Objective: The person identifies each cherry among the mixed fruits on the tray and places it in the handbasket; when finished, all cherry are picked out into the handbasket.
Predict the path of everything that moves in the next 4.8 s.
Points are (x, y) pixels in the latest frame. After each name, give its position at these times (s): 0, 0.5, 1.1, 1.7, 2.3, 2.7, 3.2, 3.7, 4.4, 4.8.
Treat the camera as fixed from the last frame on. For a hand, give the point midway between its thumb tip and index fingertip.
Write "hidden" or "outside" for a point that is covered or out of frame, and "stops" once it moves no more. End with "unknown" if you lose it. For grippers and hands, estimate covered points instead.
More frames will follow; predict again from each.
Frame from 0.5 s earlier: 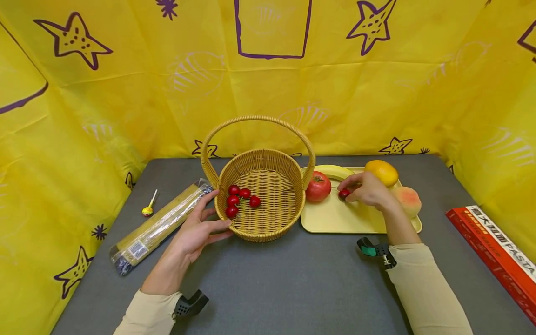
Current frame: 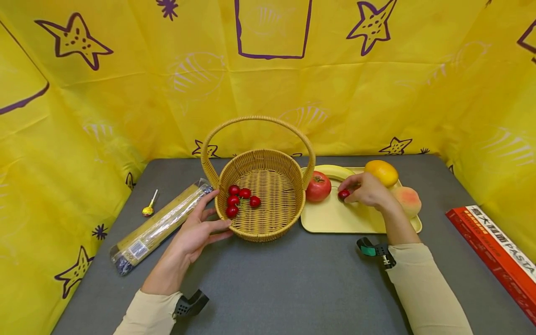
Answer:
dark red cherry: (344, 195) (343, 194) (345, 193) (348, 191) (351, 184) (352, 179) (352, 174) (340, 179) (301, 188) (279, 192)
right hand: (341, 198) (340, 198) (342, 197) (345, 194) (348, 187) (350, 181) (350, 175) (339, 180) (299, 191) (276, 195)

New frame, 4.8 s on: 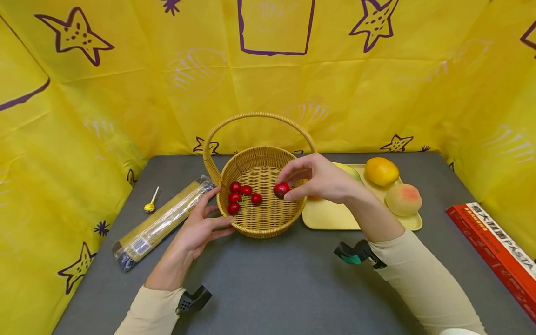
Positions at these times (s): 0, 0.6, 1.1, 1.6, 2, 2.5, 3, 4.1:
dark red cherry: (281, 190) (260, 196) (255, 200) (253, 204) (252, 205) (251, 207) (244, 215) (244, 215)
right hand: (279, 192) (257, 199) (252, 203) stops

